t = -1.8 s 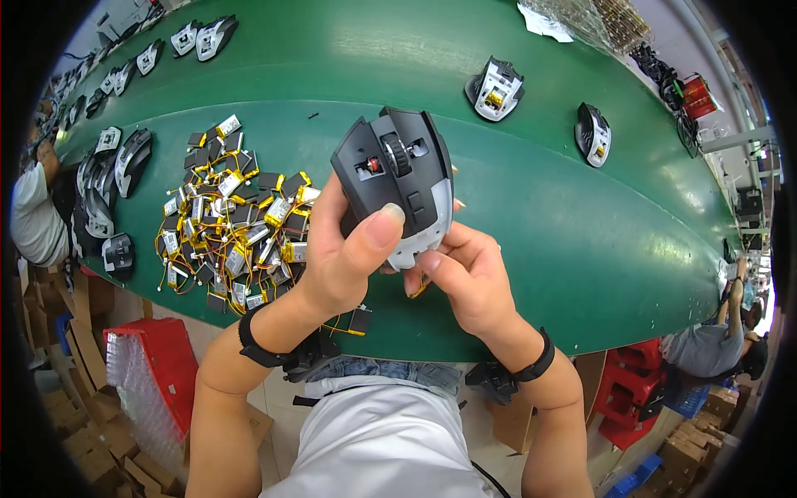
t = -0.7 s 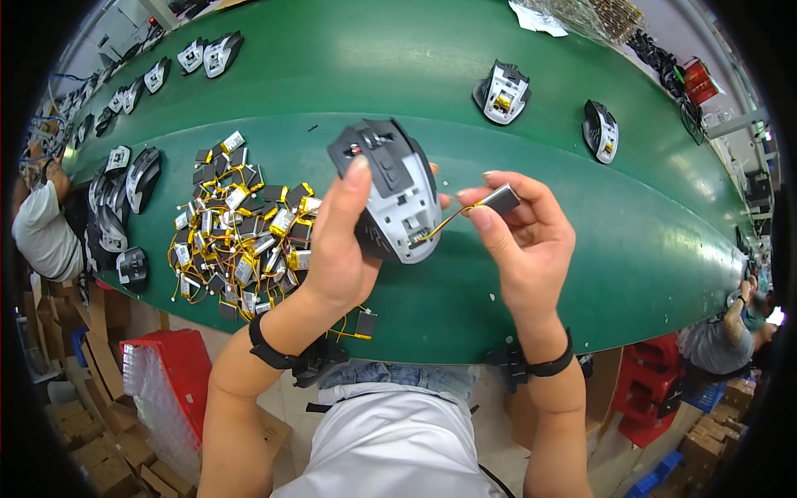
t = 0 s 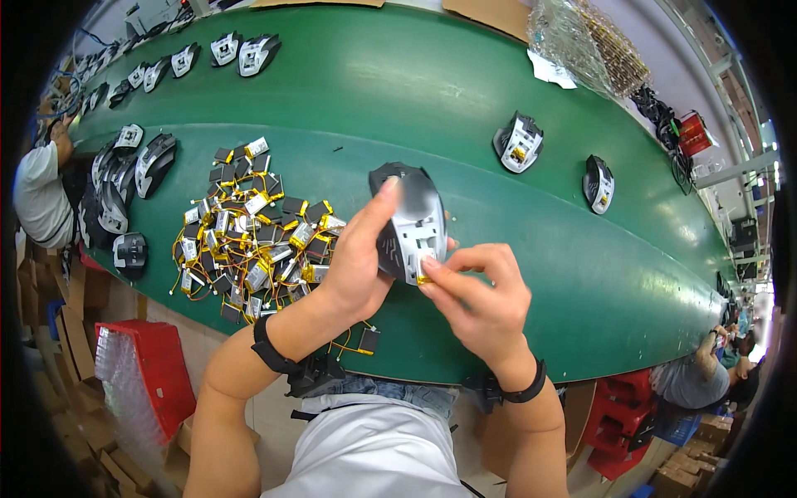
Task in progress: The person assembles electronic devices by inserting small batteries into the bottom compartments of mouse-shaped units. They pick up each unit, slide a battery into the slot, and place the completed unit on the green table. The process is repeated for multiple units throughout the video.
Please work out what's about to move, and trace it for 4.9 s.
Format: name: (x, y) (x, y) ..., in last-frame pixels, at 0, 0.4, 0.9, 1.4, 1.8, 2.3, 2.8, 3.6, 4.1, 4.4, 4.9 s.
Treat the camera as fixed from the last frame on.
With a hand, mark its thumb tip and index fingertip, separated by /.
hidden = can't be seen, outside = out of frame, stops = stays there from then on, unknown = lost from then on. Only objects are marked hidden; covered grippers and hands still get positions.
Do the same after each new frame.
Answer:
black and grey computer mouse: (410, 224) (414, 230) (407, 228) (394, 215) (396, 215) (403, 215) (411, 171) (488, 120) stops
black and grey computer mouse: (258, 55) (258, 55) (258, 55) (258, 55) (258, 55) (258, 55) (258, 55) (258, 55) (258, 55) (293, 26) (343, 25)
small battery with yellow tape and wires: (426, 265) (428, 267) (420, 257) (414, 243) (416, 244) (420, 245) (427, 212) (496, 129) stops
left hand: (384, 178)/(432, 186) (397, 189)/(433, 205) (376, 182)/(424, 191) (360, 171)/(413, 178) (361, 175)/(414, 179) (373, 171)/(425, 180) (409, 130)/(438, 127) (394, 59)/(371, 50) (289, 63)/(250, 48) (301, 46)/(267, 22) (331, 67)/(299, 44)
right hand: (431, 281)/(440, 259) (438, 285)/(448, 268) (416, 284)/(427, 269) (442, 294)/(421, 259) (442, 290)/(423, 262) (452, 282)/(435, 262) (395, 339)/(374, 321) (439, 274)/(443, 267) (438, 261)/(437, 246) (449, 241)/(451, 241) (479, 223)/(479, 220)

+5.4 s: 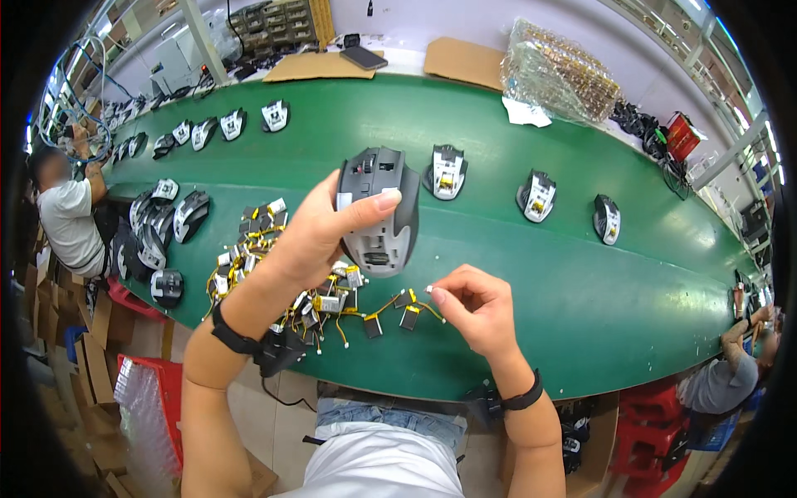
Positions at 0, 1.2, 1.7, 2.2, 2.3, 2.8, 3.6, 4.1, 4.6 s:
black and grey computer mouse: (377, 212) (424, 301) (407, 286) (404, 262) (400, 259) (399, 268) (405, 272) (402, 267) (374, 250)
small battery with yellow tape and wires: hidden hidden hidden (470, 303) (459, 310) (449, 312) (435, 313) (448, 327) (434, 329)
left hand: (388, 194)/(391, 181) (426, 334)/(448, 261) (392, 279)/(442, 250) (398, 243)/(423, 232) (392, 238)/(422, 232) (385, 223)/(414, 245) (391, 224)/(414, 243) (378, 222)/(409, 238) (330, 226)/(385, 198)
right hand: (435, 293)/(434, 292) (458, 259)/(462, 259) (464, 263)/(472, 255) (436, 296)/(442, 290) (428, 301)/(432, 294) (426, 305)/(422, 297) (426, 302)/(418, 302) (422, 312)/(417, 306) (413, 299)/(420, 276)

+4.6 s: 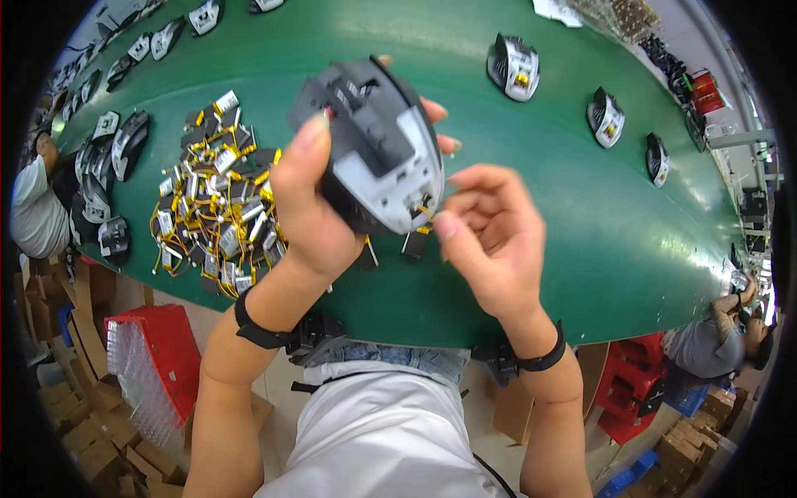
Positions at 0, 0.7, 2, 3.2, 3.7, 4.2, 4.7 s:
black and grey computer mouse: (371, 147) (389, 181) (385, 166) (400, 175) (375, 159) (375, 158) (392, 125)
small battery with yellow tape and wires: (466, 269) (427, 275) (420, 211) (430, 213) (405, 187) (415, 194) (405, 194)
left hand: (290, 110)/(388, 64) (359, 214)/(400, 84) (336, 109)/(406, 110) (355, 115)/(426, 122) (318, 108)/(389, 103) (319, 106)/(394, 102) (365, 13)/(450, 51)
right hand: (433, 224)/(442, 187) (425, 240)/(408, 230) (420, 236)/(423, 190) (432, 231)/(443, 223) (424, 244)/(406, 200) (442, 237)/(423, 201) (471, 229)/(472, 206)

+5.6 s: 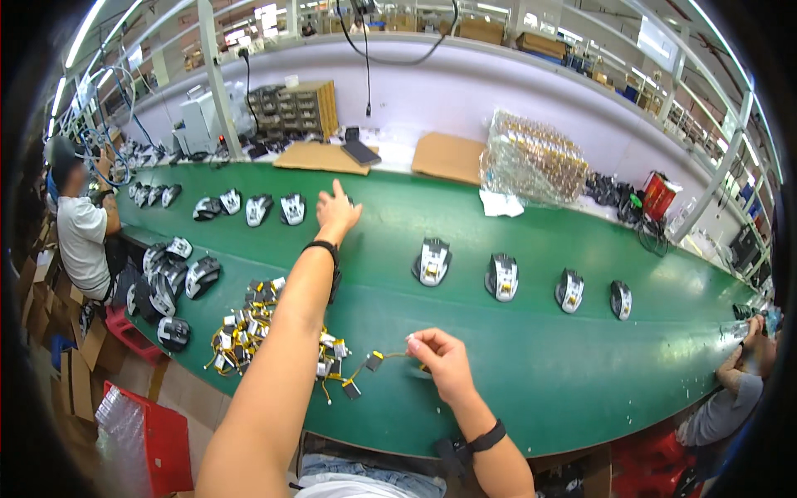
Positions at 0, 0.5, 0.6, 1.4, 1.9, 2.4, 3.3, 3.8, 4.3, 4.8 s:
black and grey computer mouse: (345, 205) (368, 242) (379, 238) (372, 322) (375, 336) (376, 332) (361, 319) (367, 328) (373, 327) (377, 331)
small battery with yellow tape and wires: (425, 366) (433, 358) (437, 360) (428, 381) (417, 382) (404, 384) (380, 386) (385, 386) (390, 386) (420, 339)
left hand: (363, 209)/(338, 183) (387, 246)/(370, 219) (400, 243)/(381, 225) (380, 308)/(400, 302) (380, 307)/(406, 323) (373, 303)/(399, 318) (345, 326)/(375, 280) (346, 341)/(371, 282) (335, 316)/(378, 288) (359, 303)/(394, 310)
right hand: (412, 343)/(409, 342) (433, 331)/(432, 335) (434, 332)/(432, 335) (408, 364)/(411, 360) (405, 375)/(404, 368) (400, 376)/(396, 365) (389, 370)/(381, 362) (387, 375)/(379, 368) (389, 364)/(377, 363) (421, 344)/(416, 332)

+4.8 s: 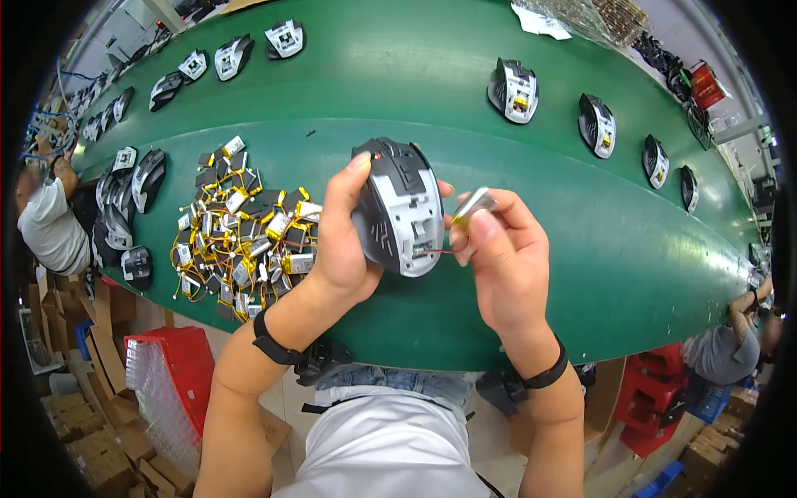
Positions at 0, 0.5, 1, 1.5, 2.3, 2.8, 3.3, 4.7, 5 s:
black and grey computer mouse: (398, 207) (377, 201) (387, 205) (394, 208) (391, 208) (375, 199) (375, 199) (483, 73) (483, 73)
black and grey computer mouse: (284, 39) (284, 39) (284, 39) (284, 39) (284, 39) (284, 39) (284, 39) hidden (362, 37)
small battery with yellow tape and wires: (472, 208) (397, 241) (388, 252) (393, 250) (392, 242) (377, 228) (387, 235) (489, 74) (489, 74)
small battery with yellow tape and wires: hidden hidden hidden hidden hidden hidden hidden (431, 211) (444, 230)
left hand: (355, 149)/(417, 155) (337, 148)/(408, 150) (349, 148)/(412, 161) (371, 149)/(419, 170) (361, 153)/(415, 168) (331, 145)/(403, 148) (332, 149)/(399, 150) (361, 23)/(313, 3) (363, 42)/(341, 23)
right hand: (477, 218)/(462, 194) (425, 251)/(428, 222) (412, 265)/(422, 242) (427, 252)/(440, 244) (422, 253)/(429, 243) (426, 268)/(405, 239) (422, 272)/(404, 240) (445, 201)/(448, 185) (456, 196)/(457, 185)

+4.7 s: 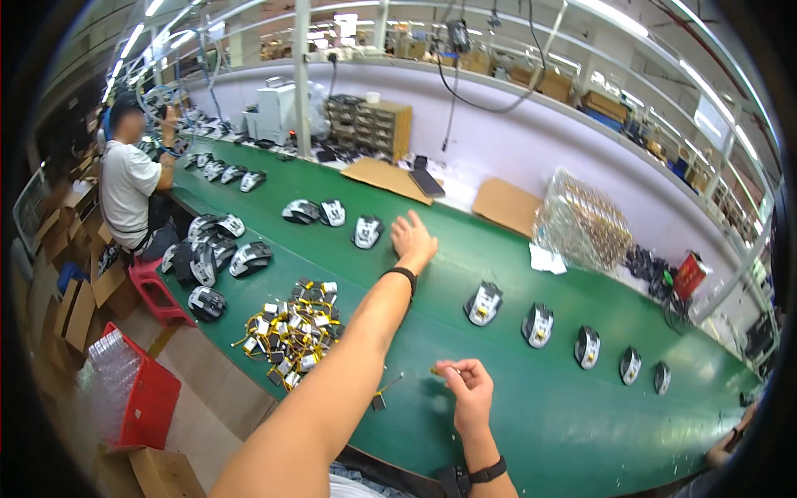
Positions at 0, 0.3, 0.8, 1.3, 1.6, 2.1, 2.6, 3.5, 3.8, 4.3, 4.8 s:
black and grey computer mouse: hidden (427, 247) (469, 280) (409, 324) (416, 333) (416, 331) (409, 353) (407, 353) (409, 352) (401, 351) (397, 349)
small battery with yellow tape and wires: (440, 371) (443, 388) (449, 398) (473, 378) (463, 381) (461, 384) (454, 386) hidden hidden (443, 392) (402, 399)
left hand: (432, 240)/(408, 211) (429, 254)/(419, 234) (482, 287)/(485, 260) (413, 315)/(423, 310) (409, 315)/(432, 306) (420, 365)/(431, 301) (422, 393)/(425, 312) (420, 390)/(424, 312) (421, 388)/(426, 313) (414, 386)/(419, 312) (413, 385)/(419, 309)
right hand: (449, 369)/(453, 361) (456, 370)/(459, 365) (445, 379)/(442, 380) (452, 372)/(456, 371) (443, 366)/(450, 365) (445, 365)/(452, 371) (437, 366)/(444, 373) (433, 368)/(437, 374) stops

